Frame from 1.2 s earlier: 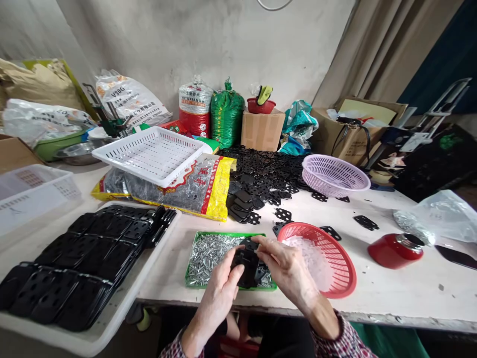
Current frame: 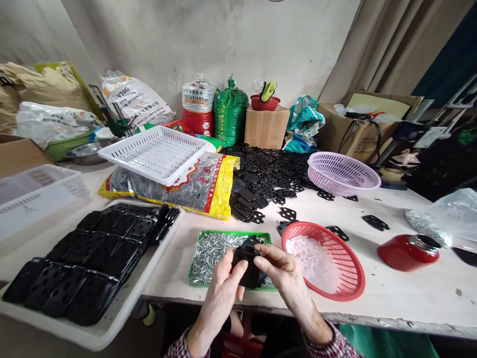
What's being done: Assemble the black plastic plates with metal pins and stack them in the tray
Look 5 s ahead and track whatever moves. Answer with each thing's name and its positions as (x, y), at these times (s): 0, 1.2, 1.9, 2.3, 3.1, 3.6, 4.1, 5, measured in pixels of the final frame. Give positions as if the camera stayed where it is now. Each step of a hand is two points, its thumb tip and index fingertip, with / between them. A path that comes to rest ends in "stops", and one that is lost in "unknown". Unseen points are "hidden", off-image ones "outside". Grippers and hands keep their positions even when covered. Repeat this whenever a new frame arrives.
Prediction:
solid black plastic plate: (244, 266) (203, 250) (221, 259) (230, 261) (238, 262) (241, 263) (239, 263) (201, 259)
perforated black plastic plate: (250, 261) (205, 252) (223, 260) (232, 261) (240, 262) (242, 263) (240, 263) (203, 261)
small metal pin: hidden hidden (234, 240) (240, 240) (248, 241) hidden hidden hidden
left hand: (248, 257)/(245, 251) (199, 244)/(204, 242) (215, 251)/(219, 247) (222, 258)/(221, 249) (229, 255)/(227, 247) (237, 255)/(231, 246) (236, 254)/(234, 247) (196, 253)/(203, 240)
right hand: (254, 258)/(250, 250) (225, 268)/(221, 273) (235, 244)/(231, 240) (242, 244)/(239, 243) (251, 241)/(249, 243) (256, 244)/(247, 234) (254, 245)/(243, 231) (226, 245)/(221, 245)

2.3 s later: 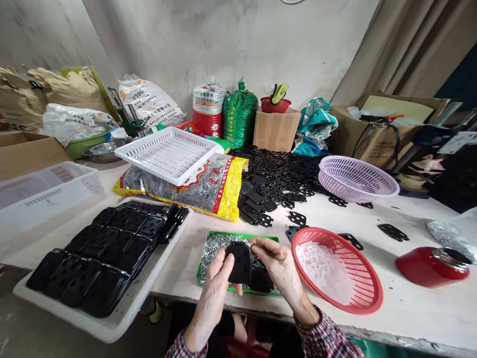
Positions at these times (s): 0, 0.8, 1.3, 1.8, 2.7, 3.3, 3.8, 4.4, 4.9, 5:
solid black plastic plate: (238, 263) (247, 264) (250, 266) (248, 265) (211, 259) (222, 262) (239, 260) (241, 261) (222, 264) (219, 272)
perforated black plastic plate: (240, 263) (248, 264) (251, 266) (249, 265) (213, 261) (224, 263) (240, 260) (243, 261) (223, 264) (220, 272)
left hand: (231, 259)/(229, 250) (238, 256)/(235, 248) (246, 256)/(239, 247) (245, 256)/(242, 248) (206, 253)/(212, 240) (229, 258)/(221, 242) (243, 263)/(237, 242) (246, 266)/(240, 241) (234, 275)/(232, 241) (231, 279)/(232, 245)
right hand: (252, 246)/(248, 245) (261, 243)/(259, 246) (265, 247)/(256, 236) (263, 248)/(253, 233) (235, 247)/(229, 246) (239, 252)/(237, 258) (251, 253)/(245, 243) (256, 254)/(244, 237) (229, 263)/(221, 259) (225, 264)/(217, 265)

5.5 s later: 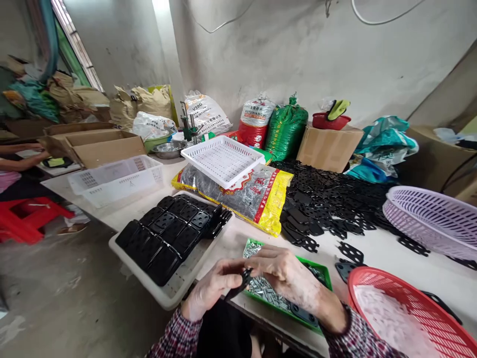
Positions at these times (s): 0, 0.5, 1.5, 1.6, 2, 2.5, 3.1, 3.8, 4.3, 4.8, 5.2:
solid black plastic plate: (238, 282) (217, 225) (215, 218) stops
perforated black plastic plate: (240, 282) (217, 225) hidden hidden hidden hidden hidden hidden hidden hidden hidden
solid black plastic plate: hidden hidden hidden hidden (287, 227) (289, 233) (303, 237) (259, 306) (258, 300) (253, 281) (266, 290)
perforated black plastic plate: hidden hidden hidden hidden hidden hidden hidden hidden hidden (299, 287) (310, 287)
left hand: (245, 279)/(258, 268) (210, 240)/(208, 231) (223, 247)/(225, 237) (240, 258)/(242, 249) (258, 269)/(262, 262) (259, 270)/(263, 263) (268, 271)/(267, 257) (255, 297)/(257, 289) (261, 295)/(262, 282) (247, 267)/(253, 266) (261, 276)/(263, 276)
right hand: (259, 266)/(240, 278) (226, 222)/(228, 223) (284, 220)/(278, 222) (302, 225)/(301, 229) (292, 237)/(296, 231) (292, 228)/(297, 225) (309, 230)/(307, 226) (295, 296)/(290, 302) (325, 292)/(320, 304) (302, 272)/(303, 270) (312, 283)/(301, 274)

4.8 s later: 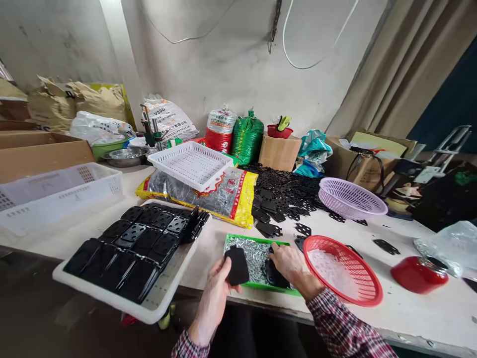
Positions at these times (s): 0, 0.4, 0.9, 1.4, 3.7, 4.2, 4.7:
solid black plastic plate: (237, 266) (249, 268) (264, 265) (255, 251) (232, 253) (236, 258) (239, 262)
perforated black plastic plate: (273, 265) (280, 255) (269, 263) (263, 252) (233, 255) (237, 260) (240, 264)
left hand: (231, 254)/(235, 254) (243, 257)/(245, 259) (261, 253)/(264, 258) (247, 248)/(245, 244) (235, 248)/(229, 243) (236, 253)/(232, 246) (238, 256)/(234, 248)
right hand: (273, 251)/(274, 250) (281, 252)/(273, 248) (286, 274)/(275, 270) (274, 251)/(273, 250) unknown

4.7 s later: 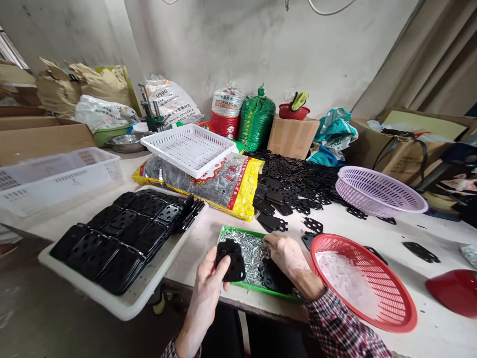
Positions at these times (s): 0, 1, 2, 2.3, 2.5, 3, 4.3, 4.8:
solid black plastic plate: (230, 261) (248, 273) (251, 277) (258, 297) (256, 294) (253, 273) (231, 264) (248, 265)
perforated black plastic plate: (232, 263) (250, 275) (254, 279) (257, 299) (254, 296) (254, 274) (232, 264) (249, 265)
left hand: (228, 254)/(226, 244) (244, 264)/(239, 248) (250, 267)/(247, 252) (258, 278)/(262, 271) (257, 274)/(259, 270) (249, 260)/(242, 251) (225, 252)/(226, 242) (248, 257)/(246, 242)
right hand: (268, 239)/(265, 246) (264, 251)/(257, 244) (264, 257)/(253, 247) (268, 275)/(255, 272) (259, 265)/(248, 273) (264, 262)/(257, 254) (254, 251)/(248, 254) (258, 246)/(258, 245)

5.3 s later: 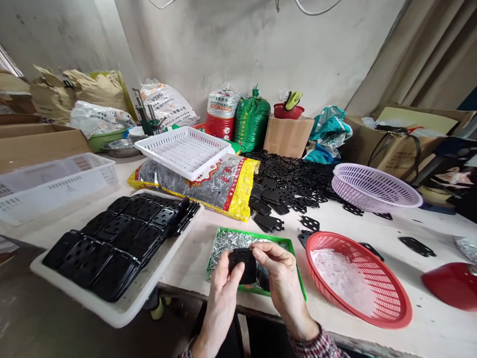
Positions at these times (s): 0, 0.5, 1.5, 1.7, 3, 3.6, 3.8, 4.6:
solid black plastic plate: (243, 266) (242, 267) (221, 261) (221, 259) (243, 264) (241, 265) (236, 267) (182, 274)
perforated black plastic plate: (244, 266) (244, 267) (222, 261) (223, 259) (245, 264) (243, 265) (237, 267) (184, 274)
left hand: (243, 259)/(239, 249) (238, 261)/(230, 250) (226, 260)/(216, 238) (229, 261)/(217, 238) (254, 265)/(242, 242) (249, 272)/(240, 244) (249, 277)/(242, 247) (188, 266)/(199, 243)
right hand: (253, 249)/(253, 248) (250, 252)/(245, 249) (241, 265)/(238, 272) (243, 260)/(238, 266) (257, 253)/(256, 253) (257, 262)/(249, 260) (245, 261)/(240, 258) (204, 255)/(170, 270)

